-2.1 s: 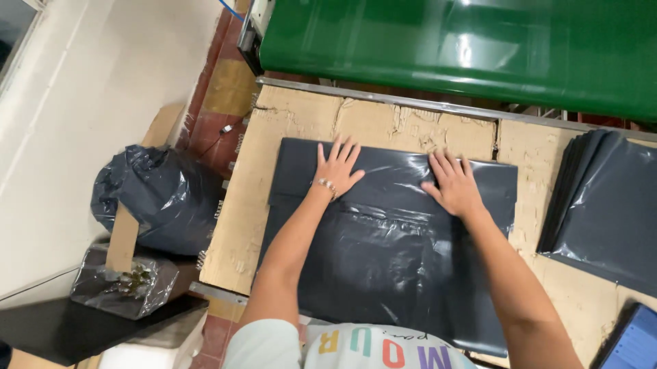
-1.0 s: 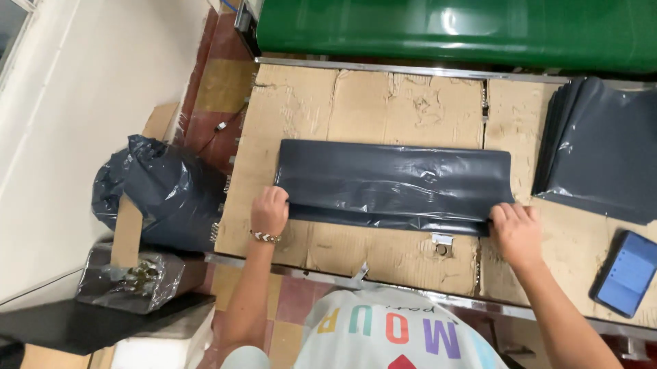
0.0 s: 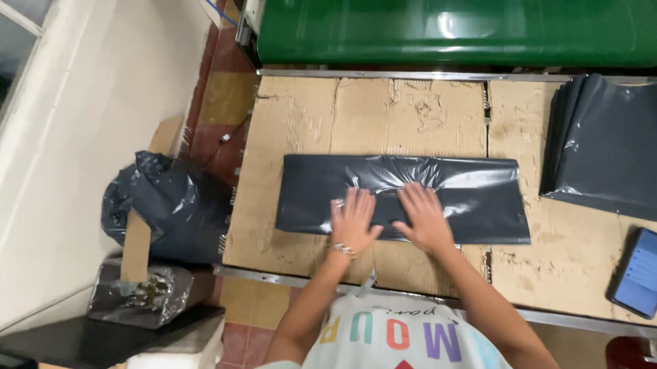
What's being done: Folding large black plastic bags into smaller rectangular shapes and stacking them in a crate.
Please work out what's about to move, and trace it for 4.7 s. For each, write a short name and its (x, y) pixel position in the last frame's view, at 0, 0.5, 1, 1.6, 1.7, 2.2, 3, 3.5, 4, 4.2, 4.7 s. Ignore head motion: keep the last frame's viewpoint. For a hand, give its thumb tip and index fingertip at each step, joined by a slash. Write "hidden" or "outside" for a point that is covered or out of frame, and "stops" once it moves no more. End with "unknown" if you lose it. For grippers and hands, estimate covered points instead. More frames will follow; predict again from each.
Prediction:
black plastic bag: (400, 199) (403, 201) (393, 194) (400, 222) (407, 228) (440, 211) (514, 204) (617, 125) (626, 139) (633, 133) (620, 141)
left hand: (378, 226)/(371, 197) (402, 195)/(398, 168) (315, 203)/(295, 179) (378, 263)/(374, 259) (383, 224)/(384, 230) (387, 197)/(376, 203) (509, 186)/(498, 177) (572, 103)/(558, 107) (606, 141)/(598, 111) (648, 183)/(641, 146) (641, 186)/(636, 148)
right hand: (392, 223)/(398, 189) (381, 188)/(394, 159) (471, 186)/(500, 166) (376, 277)/(373, 260) (396, 272)/(390, 264) (439, 263)/(439, 259) (502, 245)/(497, 239) outside outside outside (640, 146)/(653, 122)

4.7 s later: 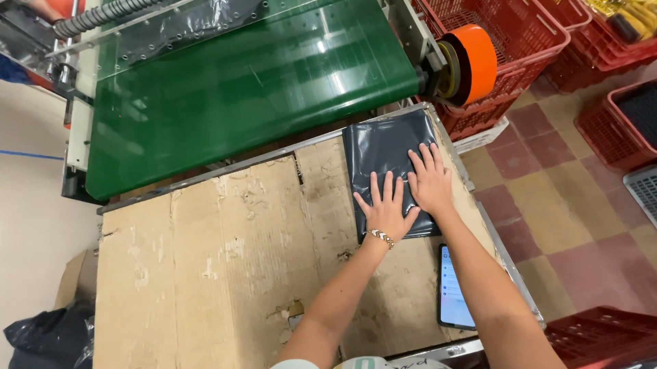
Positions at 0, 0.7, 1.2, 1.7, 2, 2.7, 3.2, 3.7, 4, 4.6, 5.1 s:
black plastic bag: (190, 26) (190, 26) (190, 26) (190, 26) (190, 26) (190, 26) (190, 26) (190, 26) (190, 26) (190, 26) (226, 124)
left hand: (416, 211)/(400, 181) (341, 258)/(340, 233) (197, 308)/(187, 297) (190, 318)/(184, 309) (188, 317)/(184, 308) (193, 315)/(186, 306) (194, 314)/(187, 306) (202, 293)/(198, 288) (213, 239)/(213, 234) (178, 197)/(202, 188) (170, 226)/(181, 217)
right hand: (409, 174)/(408, 152) (363, 209)/(361, 197) (296, 270)/(305, 246) (299, 265)/(311, 246) (298, 264)/(310, 244) (304, 259)/(316, 241) (305, 258)/(318, 240) (291, 272)/(298, 248) (286, 277)/(295, 253) (291, 275)/(299, 251) (291, 274)/(300, 251)

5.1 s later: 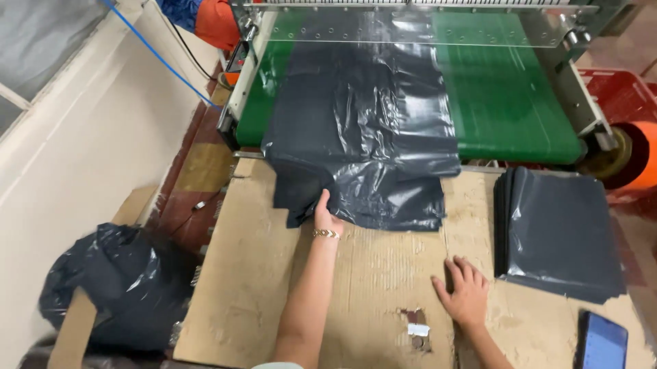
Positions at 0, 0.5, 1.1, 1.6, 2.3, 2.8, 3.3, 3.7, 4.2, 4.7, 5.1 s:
black plastic bag: (359, 123) (343, 225) (368, 214) (363, 223) (359, 233) (357, 255) (357, 253) (355, 239) (363, 248) (368, 277) (363, 272)
left hand: (327, 190)/(334, 187) (283, 334)/(295, 307) (287, 158)/(282, 134) (258, 293)/(249, 296) (252, 302)/(244, 316) (352, 352)/(341, 308) (325, 242)/(308, 221) (339, 214)/(325, 191) (354, 211)/(349, 189) (288, 233)/(283, 219) (246, 214)/(246, 205)
right hand: (434, 280)/(447, 261) (471, 285)/(483, 270) (500, 266)/(503, 258) (466, 308)/(475, 301) (465, 302)/(473, 307) (373, 347)/(368, 314) (378, 261)/(389, 233) (390, 198)/(400, 180) (427, 165)/(432, 159) (445, 221)/(439, 214) (466, 215)/(452, 200)

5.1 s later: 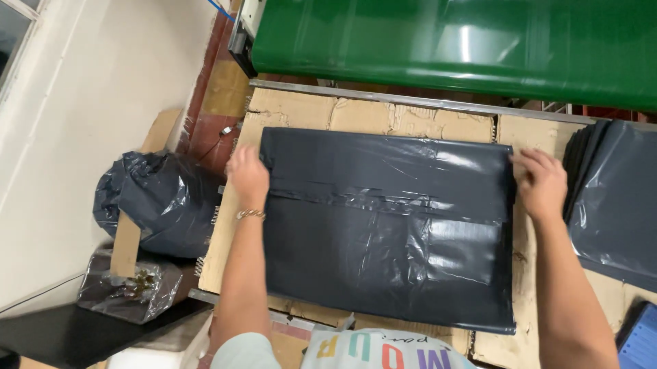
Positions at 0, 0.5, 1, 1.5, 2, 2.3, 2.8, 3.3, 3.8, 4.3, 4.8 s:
black plastic bag: (386, 228) (381, 233) (381, 219) (380, 247) (376, 252) (378, 242) (378, 243) (387, 248) (425, 261) (437, 262) (428, 256)
left hand: (261, 157)/(262, 147) (328, 159)/(325, 135) (285, 148)/(284, 144) (288, 262)/(284, 270) (374, 283)/(373, 251) (309, 243)/(289, 217) (338, 231)/(321, 196) (317, 286)/(311, 282) (366, 241)/(366, 247) (401, 228)/(391, 224) (435, 199)/(440, 185)
right hand: (522, 177)/(507, 157) (454, 168)/(459, 144) (511, 170)/(517, 167) (485, 294)/(487, 294) (368, 287)/(375, 255) (437, 265)/(461, 237) (427, 231)/(449, 200) (341, 302)/(341, 267) (424, 306)/(415, 306) (483, 273)/(508, 264) (483, 260)/(491, 247)

